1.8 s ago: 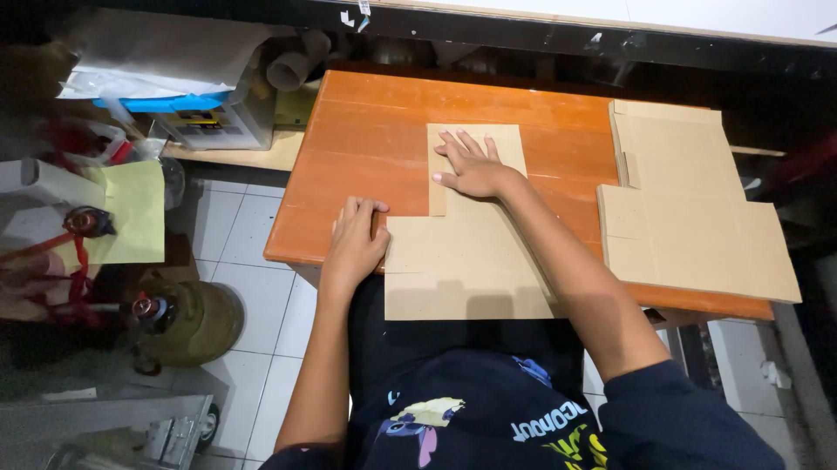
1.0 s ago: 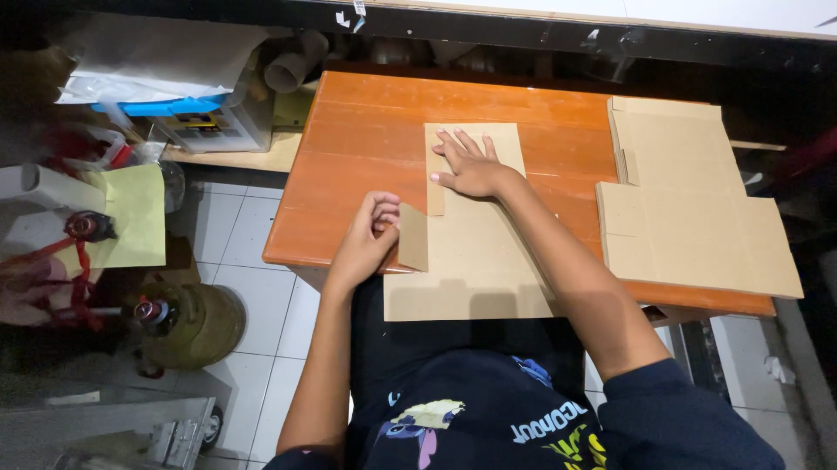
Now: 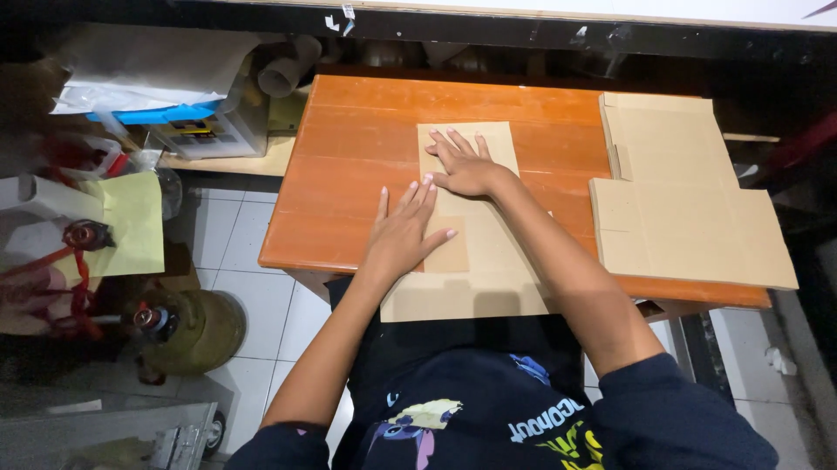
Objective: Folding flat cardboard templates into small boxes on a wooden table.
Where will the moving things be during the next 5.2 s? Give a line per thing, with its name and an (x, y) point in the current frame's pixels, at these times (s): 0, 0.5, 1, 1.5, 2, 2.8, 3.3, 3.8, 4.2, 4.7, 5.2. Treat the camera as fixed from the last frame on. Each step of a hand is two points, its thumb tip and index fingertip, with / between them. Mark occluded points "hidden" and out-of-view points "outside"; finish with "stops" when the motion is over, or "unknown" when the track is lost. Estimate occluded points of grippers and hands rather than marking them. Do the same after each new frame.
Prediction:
brown cardboard box template: (469, 227) (469, 228) (470, 228) (469, 226) (469, 222) (469, 220) (471, 220) (470, 220) (472, 208) (475, 201) (475, 202)
left hand: (454, 230)/(434, 189) (451, 251)/(441, 215) (445, 212)/(433, 181) (447, 260)/(452, 225) (449, 214)/(439, 183) (440, 283)/(450, 249) (395, 276)/(406, 264) (405, 300)/(398, 256) (447, 277)/(425, 223) (463, 236)/(452, 199) (469, 241)/(440, 199)
right hand: (426, 179)/(431, 156) (426, 175)/(431, 156) (428, 175)/(430, 156) (428, 174)/(432, 156) (427, 167)/(429, 150) (421, 178)/(431, 149) (422, 174)/(430, 150) (423, 174)/(430, 149) (424, 162)/(433, 138) (430, 153)/(438, 132) (428, 153)/(437, 131)

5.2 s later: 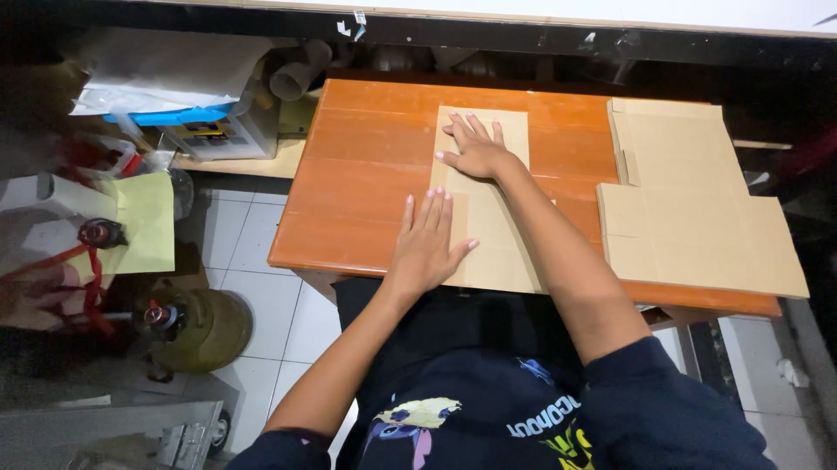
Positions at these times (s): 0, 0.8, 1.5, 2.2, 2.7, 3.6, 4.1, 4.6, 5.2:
left hand: (476, 241)/(448, 199) (478, 235)/(448, 200) (474, 240)/(451, 207) (476, 228)/(454, 195) (469, 281)/(460, 238) (495, 247)/(467, 203) (453, 113)/(444, 101) (460, 116)/(452, 120) (465, 128)/(471, 114)
right hand: (437, 154)/(446, 132) (436, 154)/(446, 133) (437, 155)/(446, 133) (438, 154)/(446, 134) (437, 154)/(446, 136) (508, 139)/(528, 114) (488, 145)/(513, 117) (487, 150)/(515, 115) (514, 132)/(524, 95)

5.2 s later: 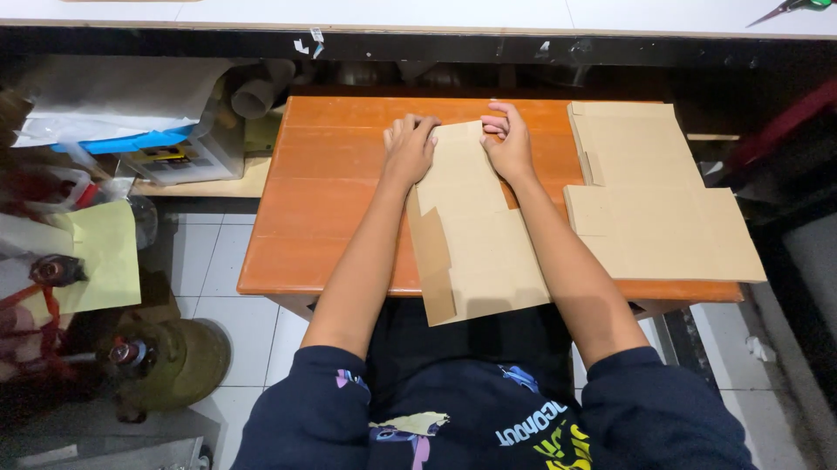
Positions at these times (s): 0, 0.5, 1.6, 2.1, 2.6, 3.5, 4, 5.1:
left hand: (434, 141)/(439, 126) (429, 131)/(434, 126) (448, 147)/(457, 137) (447, 146)/(456, 136) (445, 146)/(454, 134) (445, 148)/(454, 133) (445, 149)/(454, 134) (456, 143)/(458, 125)
right hand: (483, 141)/(490, 105) (481, 135)/(485, 112) (468, 147)/(461, 126) (464, 150)/(465, 139) (458, 150)/(455, 138) (482, 147)/(479, 137) (484, 146)/(480, 137) (464, 161)/(463, 138)

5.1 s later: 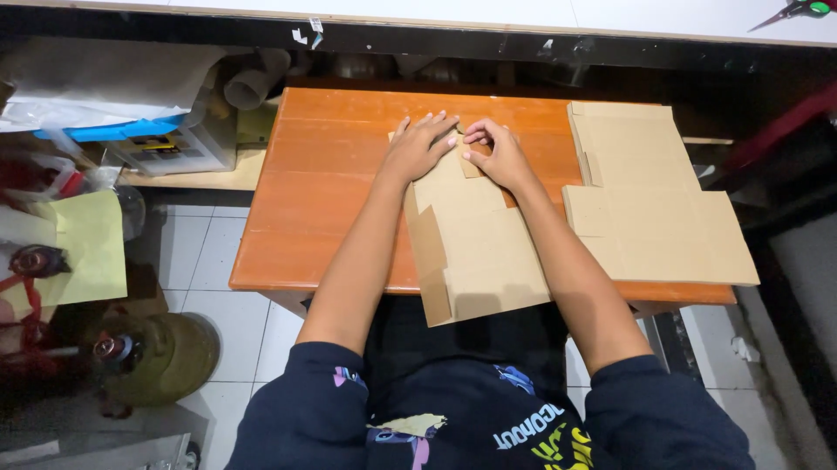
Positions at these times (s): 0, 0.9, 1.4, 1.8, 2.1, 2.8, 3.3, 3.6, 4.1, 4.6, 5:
left hand: (455, 140)/(458, 121) (454, 146)/(458, 132) (454, 144)/(459, 131) (453, 146)/(458, 131) (456, 151)/(459, 131) (457, 152)/(460, 129) (459, 157)/(460, 130) (460, 157)/(462, 135) (468, 178)/(461, 132) (472, 188)/(458, 133) (471, 190)/(457, 132)
right hand: (463, 157)/(463, 134) (465, 157)/(459, 133) (468, 184)/(469, 164) (472, 210)/(476, 184) (489, 215)/(496, 183) (485, 201)/(495, 177) (487, 184)/(488, 168) (479, 196)/(472, 179) (473, 176)/(477, 156) (468, 163)/(464, 139) (462, 146)/(459, 125)

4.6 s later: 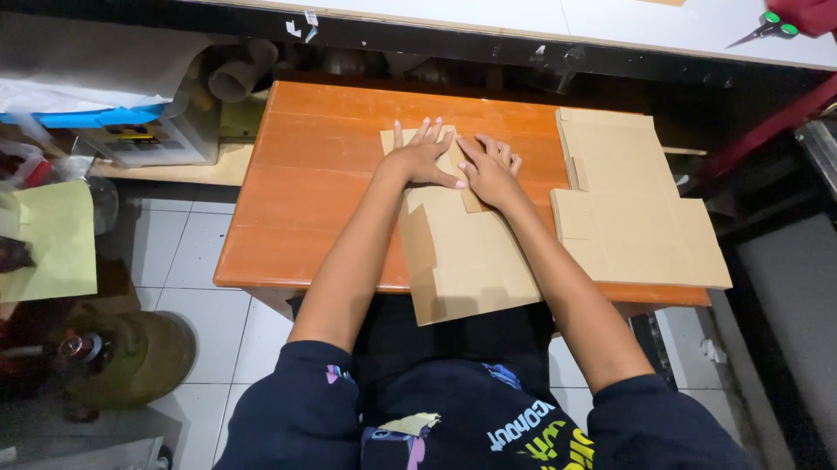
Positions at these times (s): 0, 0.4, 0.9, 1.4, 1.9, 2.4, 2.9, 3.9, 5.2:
left hand: (466, 190)/(452, 135) (464, 191)/(451, 134) (463, 189)/(451, 133) (464, 189)/(451, 132) (464, 189)/(452, 134) (466, 187)/(464, 149) (465, 186)/(463, 148) (477, 218)/(479, 162) (473, 219)/(477, 162)
right hand: (461, 165)/(457, 141) (456, 148)/(453, 128) (466, 180)/(458, 167) (475, 217)/(470, 201) (489, 239)/(489, 208) (495, 245)/(519, 209) (501, 213)/(503, 190) (483, 213)/(485, 210) (498, 250)/(502, 250)

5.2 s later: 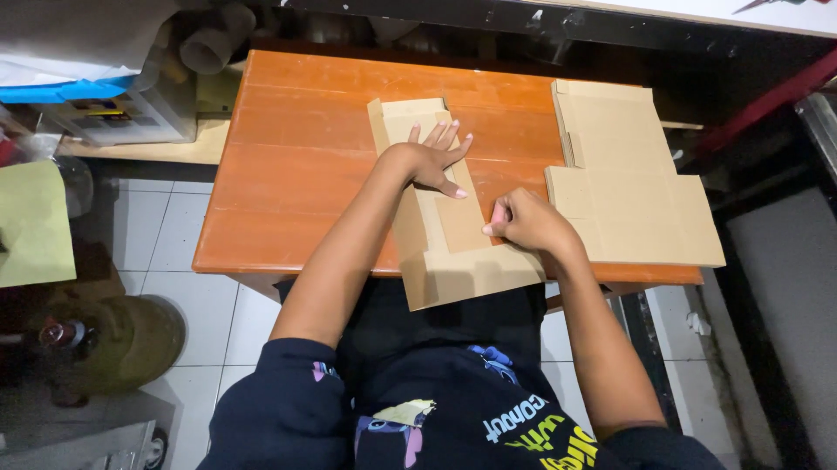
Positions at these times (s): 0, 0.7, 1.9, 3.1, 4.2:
brown cardboard box template: (447, 204) (448, 203) (440, 196) (442, 185) (442, 186)
left hand: (467, 200)/(471, 139) (469, 201)/(472, 139) (440, 295)/(423, 226) (488, 279)/(485, 228) (486, 282)/(482, 226)
right hand: (492, 234)/(496, 233) (487, 206)/(490, 208) (523, 251)/(512, 220) (483, 199)/(496, 154) (500, 307)/(498, 230)

